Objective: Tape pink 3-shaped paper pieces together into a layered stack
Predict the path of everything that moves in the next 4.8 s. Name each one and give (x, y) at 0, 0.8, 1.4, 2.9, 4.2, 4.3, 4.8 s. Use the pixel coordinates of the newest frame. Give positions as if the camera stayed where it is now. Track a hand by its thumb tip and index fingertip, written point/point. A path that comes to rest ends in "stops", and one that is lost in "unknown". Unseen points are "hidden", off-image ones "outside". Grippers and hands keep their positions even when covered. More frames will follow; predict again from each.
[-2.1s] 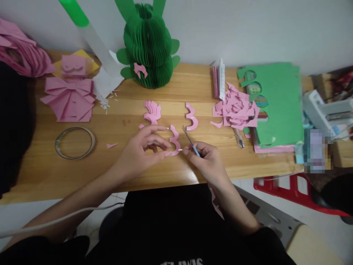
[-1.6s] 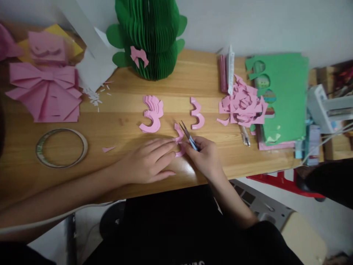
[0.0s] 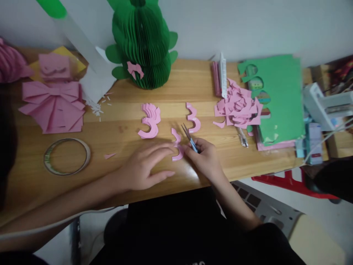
blue-handled thread snips: (190, 140) (206, 147) (187, 138) (182, 138) (210, 150) (211, 154) (218, 157)
pink 3-shaped paper piece: (178, 144) (187, 150) (180, 156) (178, 155) (185, 160) stops
left hand: (174, 171)/(178, 154) (179, 164)/(187, 155) (174, 166)/(174, 156) (176, 162)/(175, 143) (175, 165)/(174, 158) (177, 170)/(175, 164) (80, 171)/(87, 170)
right hand: (181, 147)/(188, 152) (196, 155)/(196, 158) (179, 141)/(183, 149) (178, 143)/(177, 149) (200, 152)/(204, 161) (202, 157)/(203, 160) (213, 162)/(214, 156)

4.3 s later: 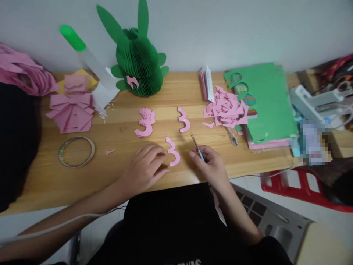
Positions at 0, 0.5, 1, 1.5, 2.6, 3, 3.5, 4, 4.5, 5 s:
blue-handled thread snips: (199, 150) (207, 154) (217, 177) (222, 156) (210, 141) (209, 142) (210, 142) (204, 149) (190, 167) (196, 169)
roll of double-sided tape: (77, 152) (78, 153) (185, 189) (194, 165) (191, 160) (190, 164) (190, 166) (83, 152) (64, 162) (64, 162)
small white tape piece: hidden hidden hidden hidden hidden hidden (192, 136) (185, 137) (170, 156) (177, 159)
left hand: (168, 165)/(167, 160) (84, 163)/(91, 164) (183, 209)/(182, 209) (188, 184)/(200, 167) (194, 167)/(192, 135) (195, 167)/(193, 137) (192, 171)/(193, 131) (100, 153)/(105, 139) (149, 160)/(151, 160) (175, 160)/(173, 163)
right hand: (190, 152)/(193, 156) (201, 157)/(204, 154) (200, 201)/(186, 183) (203, 174)/(192, 164) (216, 143)/(237, 159) (216, 143)/(244, 156) (215, 145)/(232, 163) (211, 160)/(201, 141) (195, 182)/(190, 156) (202, 182)/(196, 158)

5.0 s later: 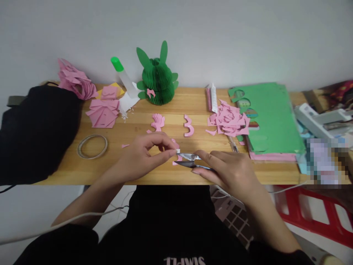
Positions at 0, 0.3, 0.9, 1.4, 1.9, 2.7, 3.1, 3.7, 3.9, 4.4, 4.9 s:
blue-handled thread snips: (193, 161) (201, 152) (194, 150) (194, 149) (194, 151) (195, 152) (194, 155) (198, 160) (200, 162) (201, 171) (200, 168)
small white tape piece: (178, 151) (180, 139) (188, 139) (188, 139) (187, 139) (189, 141) (187, 144) (190, 146) (192, 151) (185, 160) (185, 158)
tiny white tape snippet: hidden hidden hidden hidden hidden hidden hidden (184, 158) (182, 149) (192, 146) hidden
left hand: (176, 151)/(174, 153) (179, 141)/(178, 144) (187, 141)/(186, 142) (188, 142)/(187, 142) (187, 141)/(185, 143) (189, 143)/(187, 145) (188, 146)/(185, 149) (190, 160)/(182, 164) (184, 151)/(181, 152) (184, 158)/(192, 148) (183, 154)/(195, 149)
right hand: (195, 170)/(194, 155) (203, 153)/(198, 162) (199, 150)/(190, 163) (197, 149)/(190, 164) (198, 152)/(191, 166) (198, 152)/(194, 168) (198, 155)/(193, 172) (201, 162)/(196, 178) (202, 166)/(198, 178) (196, 175)/(199, 180) (195, 171)/(202, 180)

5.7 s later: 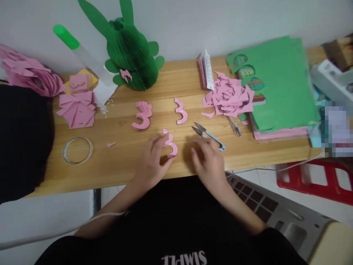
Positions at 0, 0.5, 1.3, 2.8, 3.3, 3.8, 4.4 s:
tiny white tape snippet: hidden hidden (155, 132) (165, 118) (166, 119) (165, 118) (173, 122)
left hand: (171, 153)/(169, 136) (168, 148)/(175, 129) (163, 150)/(155, 131) (168, 140)/(166, 120) (170, 142)/(167, 119) (170, 143)/(165, 118) (172, 145)/(172, 120)
right hand: (195, 148)/(191, 141) (188, 148)/(183, 142) (170, 149)/(169, 154) (179, 145)/(176, 143) (176, 131)/(177, 129) (174, 131)/(178, 132) (178, 134)/(183, 138)

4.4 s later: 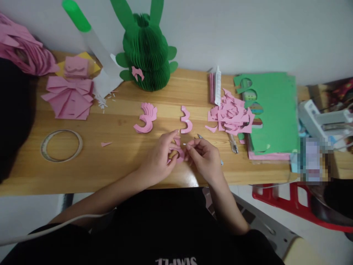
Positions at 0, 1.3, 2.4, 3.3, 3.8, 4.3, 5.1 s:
tiny white tape snippet: (179, 131) hidden hidden hidden hidden hidden (181, 138)
left hand: (174, 154)/(180, 131) (175, 145)/(179, 119) (173, 145)/(177, 120) (173, 145)/(177, 122) (173, 144)/(177, 121) (172, 145)/(179, 131) (171, 144)/(181, 139)
right hand: (184, 145)/(186, 149) (175, 139)/(179, 146) (175, 141)/(178, 146) (175, 142)/(180, 145) (173, 137)/(183, 144) (181, 137)/(187, 139) (180, 136)/(181, 142)

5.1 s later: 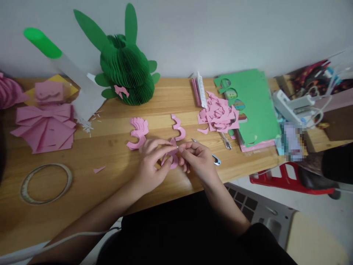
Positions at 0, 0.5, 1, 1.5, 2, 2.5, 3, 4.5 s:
tiny white tape snippet: (178, 148) (181, 152) (181, 152) (180, 154) (180, 156) (179, 157) (176, 159) hidden
left hand: (169, 155)/(177, 149) (168, 156)/(181, 154) (169, 156)/(181, 156) (170, 156)/(178, 157) (171, 158)/(178, 160) (173, 157)/(177, 159) (162, 164)/(174, 162) (170, 171)/(176, 169)
right hand: (177, 147)/(178, 151) (181, 151)/(182, 157) (181, 152)/(182, 157) (181, 155)/(182, 160) (180, 156)/(182, 161) (180, 157)/(182, 162) (177, 159)/(177, 162) (177, 162)/(179, 166)

